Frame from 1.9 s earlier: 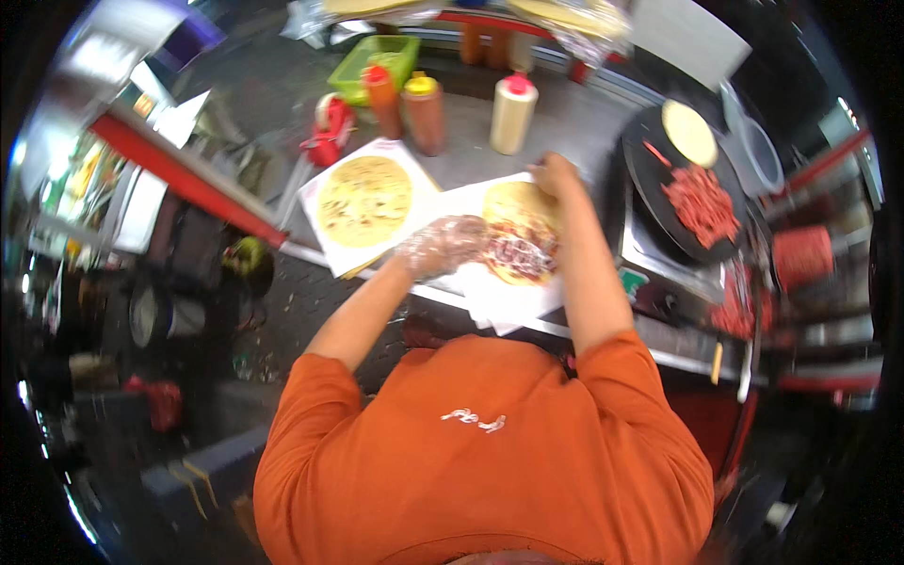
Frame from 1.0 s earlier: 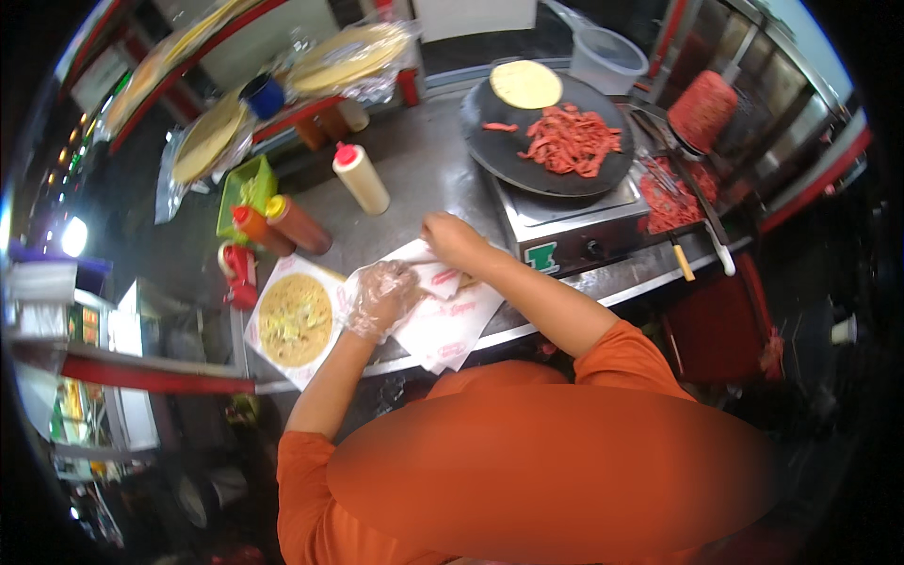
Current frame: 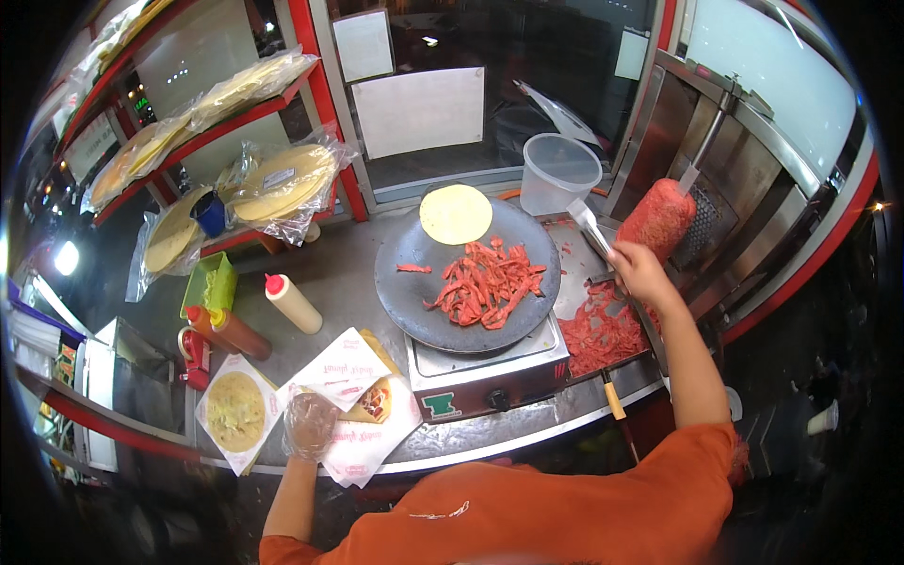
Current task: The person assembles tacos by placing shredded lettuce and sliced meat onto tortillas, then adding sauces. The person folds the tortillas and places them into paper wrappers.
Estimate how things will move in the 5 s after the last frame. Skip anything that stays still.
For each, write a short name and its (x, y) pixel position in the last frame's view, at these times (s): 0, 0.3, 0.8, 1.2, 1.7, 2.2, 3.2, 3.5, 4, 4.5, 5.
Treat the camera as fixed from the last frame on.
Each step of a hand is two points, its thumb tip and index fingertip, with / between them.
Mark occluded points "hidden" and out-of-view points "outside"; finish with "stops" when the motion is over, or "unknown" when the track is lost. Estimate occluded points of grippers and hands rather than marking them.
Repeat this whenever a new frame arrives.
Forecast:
tortilla filled with meat and sauce: (367, 405) (349, 400) (351, 399) (351, 398) (352, 399) (358, 396) (364, 413) (371, 416) (371, 428) hidden hidden
white paper wrapper with pink print: (353, 400) (353, 404) (353, 404) (353, 404) (353, 404) (353, 404) (353, 404) (353, 404) (356, 421) (365, 411) (355, 404)
metal tongs: (599, 239) (489, 195) (486, 277) (494, 261) (576, 273) (502, 275) (604, 288) (587, 332) stops
pile of red meat strips: (487, 282) (487, 282) (483, 285) (468, 290) (465, 282) (447, 276) (470, 265) stops
left hand: (333, 410)/(325, 406) (337, 411)/(330, 408) (342, 410)/(333, 405) (338, 409)/(332, 404) (342, 412)/(332, 405) (358, 417)/(338, 396) (362, 436)/(350, 405) (364, 438)/(361, 411) (356, 460)/(358, 434) (362, 397)/(352, 391) (346, 417)/(340, 401)
right hand: (604, 259)/(603, 264) (503, 202)/(517, 207) (499, 268)/(517, 273) (525, 251)/(538, 259) (567, 309)/(569, 291) (506, 298)/(517, 285) (606, 307)/(614, 297) (534, 341)/(538, 332) (373, 452)/(370, 447) (377, 419)/(376, 412) (371, 411)/(369, 402)

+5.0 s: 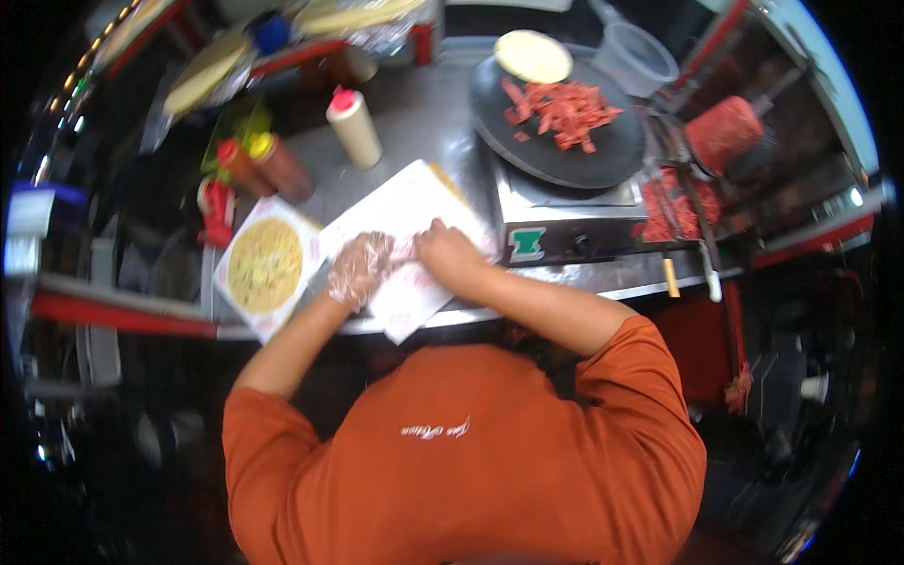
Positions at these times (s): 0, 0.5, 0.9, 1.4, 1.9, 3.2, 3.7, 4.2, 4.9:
white paper wrapper with pink print: (404, 251) (386, 287) (397, 274) (385, 272) (387, 239) (395, 246) (400, 221) (400, 219) (426, 209)
left hand: (393, 266)/(386, 248) (357, 311)/(350, 298) (370, 293)/(370, 276) (368, 274)/(359, 268) (382, 257)/(372, 246) (387, 274)/(377, 252) (403, 242)/(392, 202) (389, 264)/(388, 259) (434, 296)/(432, 283)
right hand: (430, 256)/(427, 246) (420, 295)/(404, 276) (412, 257)/(401, 232) (422, 270)/(409, 259) (365, 228)/(355, 205) (398, 244)/(408, 263) (389, 251)/(388, 207) (425, 250)/(434, 216) (206, 230)/(210, 232)

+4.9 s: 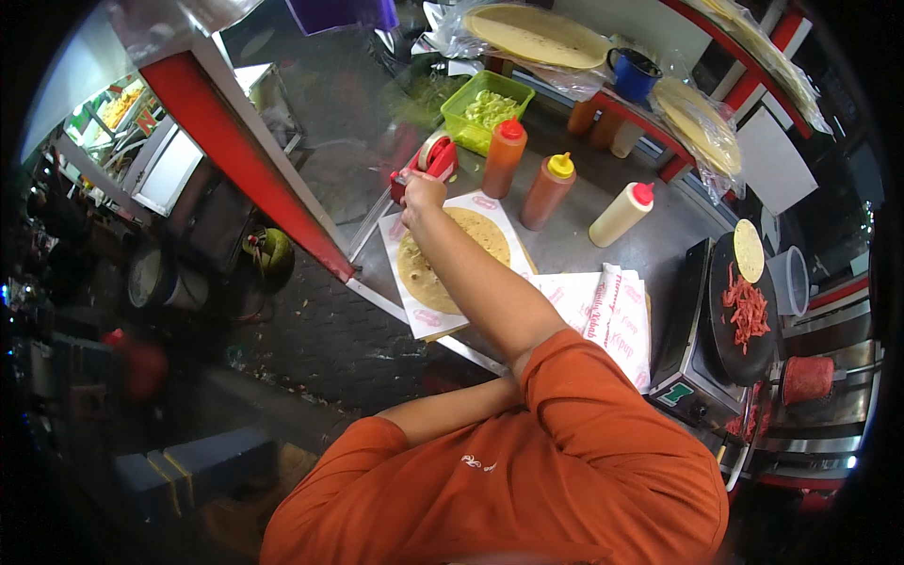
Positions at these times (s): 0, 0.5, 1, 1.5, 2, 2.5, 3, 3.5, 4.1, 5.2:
white paper wrapper with pink print: (603, 305) (594, 311) (586, 289) (646, 255) stops
metal tongs: (747, 407) (747, 407) (747, 407) (747, 407) (752, 384) (773, 318) (783, 345) (758, 310) (780, 358) (777, 302)
left hand: (566, 379)/(571, 367) (573, 355)/(574, 346) (559, 338)/(551, 336) (560, 325)/(559, 290) (608, 380)/(615, 343) (624, 413)/(635, 402) (480, 441)/(481, 434) (458, 389)/(457, 384) (447, 433)/(444, 431) (450, 429)/(449, 426)
right hand: (396, 166)/(396, 171) (480, 302)/(482, 298) (577, 320)/(592, 295) (692, 312)/(716, 293) (741, 397)/(746, 392) (765, 315)/(767, 329) (786, 363)/(786, 357) (753, 311)/(752, 326) (783, 347)/(778, 361) (776, 296)/(769, 309)

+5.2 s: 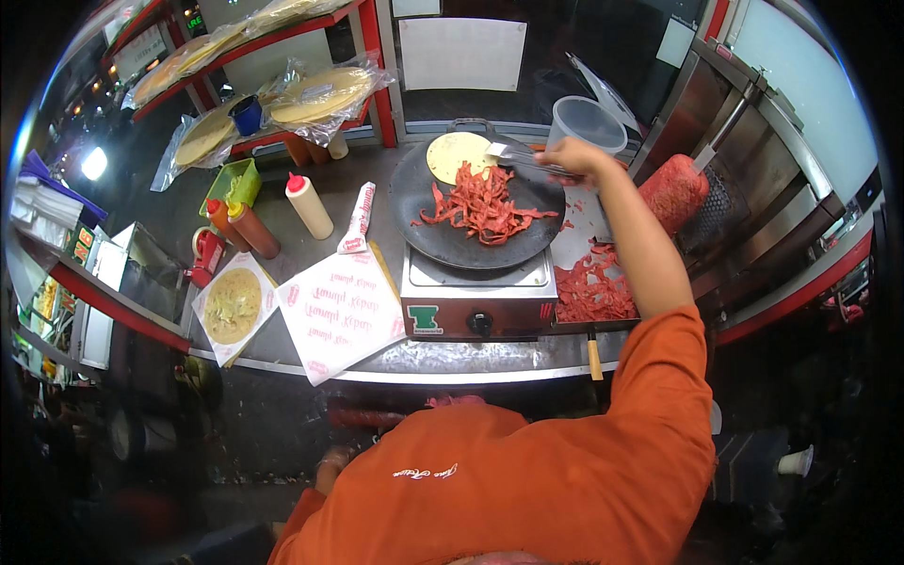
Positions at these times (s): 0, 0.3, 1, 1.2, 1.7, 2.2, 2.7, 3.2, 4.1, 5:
metal tongs: (527, 157) (541, 128) (582, 181) (592, 183) (579, 189) (566, 188) (563, 183) (440, 260) (526, 238) (534, 215)
left hand: (350, 448)/(352, 446) (370, 441)/(372, 439) (356, 419)/(361, 423) (372, 433)/(370, 435) (359, 445)/(359, 448) (370, 438)/(369, 440) (355, 456)/(355, 460) (364, 419)/(371, 414) (326, 443)/(328, 443) (372, 466)/(372, 468)
right hand: (537, 154)/(543, 171) (551, 139)/(557, 135) (587, 192)/(589, 186) (602, 199)/(605, 186) (599, 209)/(598, 192) (591, 200)/(591, 200) (587, 206)/(588, 182) (488, 294)/(478, 270) (553, 269)/(559, 243) (553, 235)/(555, 214)

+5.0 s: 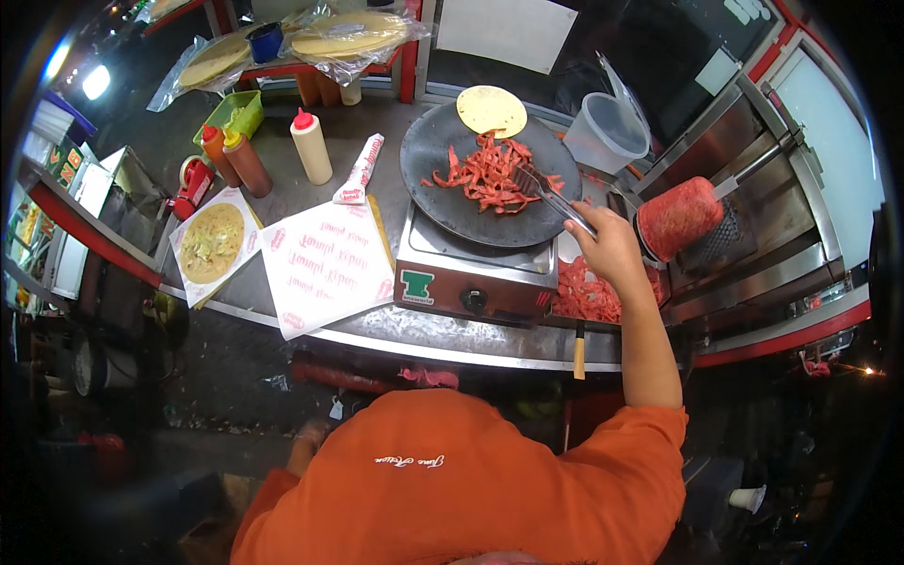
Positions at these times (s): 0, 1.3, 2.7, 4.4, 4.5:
metal tongs: (555, 201) (490, 232) (484, 212) (447, 223) (447, 222)
left hand: (331, 428)/(330, 431) (332, 356)/(333, 361) (424, 229)/(420, 221) (417, 213)/(416, 212) (418, 212)/(418, 212)
right hand: (566, 225)/(572, 204) (509, 262)/(517, 237) (503, 243)/(507, 228) (460, 259)/(469, 243) (460, 257)/(469, 241)

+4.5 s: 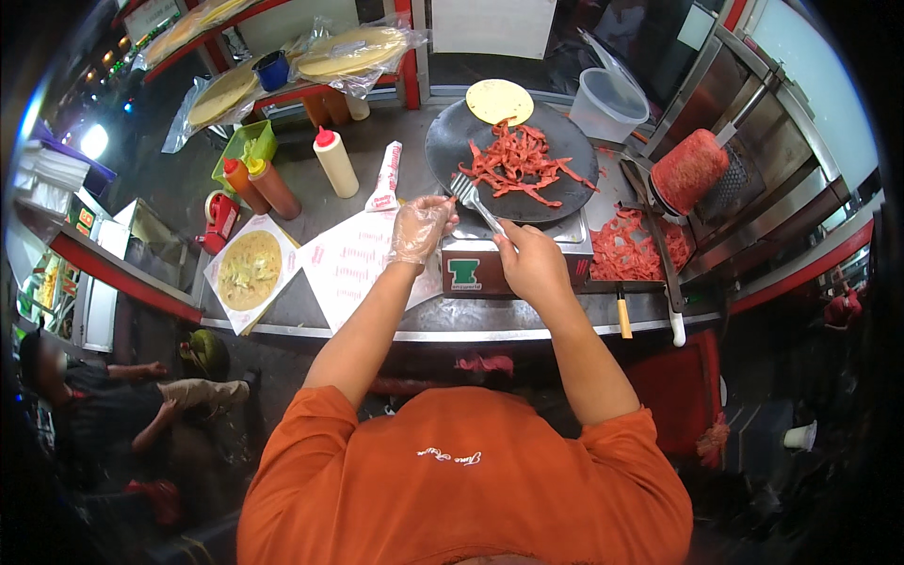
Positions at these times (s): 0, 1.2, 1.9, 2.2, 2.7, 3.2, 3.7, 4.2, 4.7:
metal tongs: (482, 209) (380, 256) (239, 298) (240, 294) (244, 308) (251, 297) (241, 304) (244, 340) (254, 372)
left hand: (450, 206)/(449, 207) (407, 489)/(407, 491) (253, 481)/(253, 478) (293, 487)/(295, 486) (354, 500)/(357, 500) (257, 459)/(260, 458) (280, 474)/(280, 473) (280, 441)/(283, 443) (275, 391)/(275, 391)
right hand: (500, 239)/(504, 224) (408, 292)/(399, 265) (251, 331)/(254, 308) (253, 326)/(253, 306) (258, 332)/(255, 313) (256, 327)/(262, 306) (255, 330)/(253, 311) (259, 372)/(261, 353) (262, 399)/(270, 377)

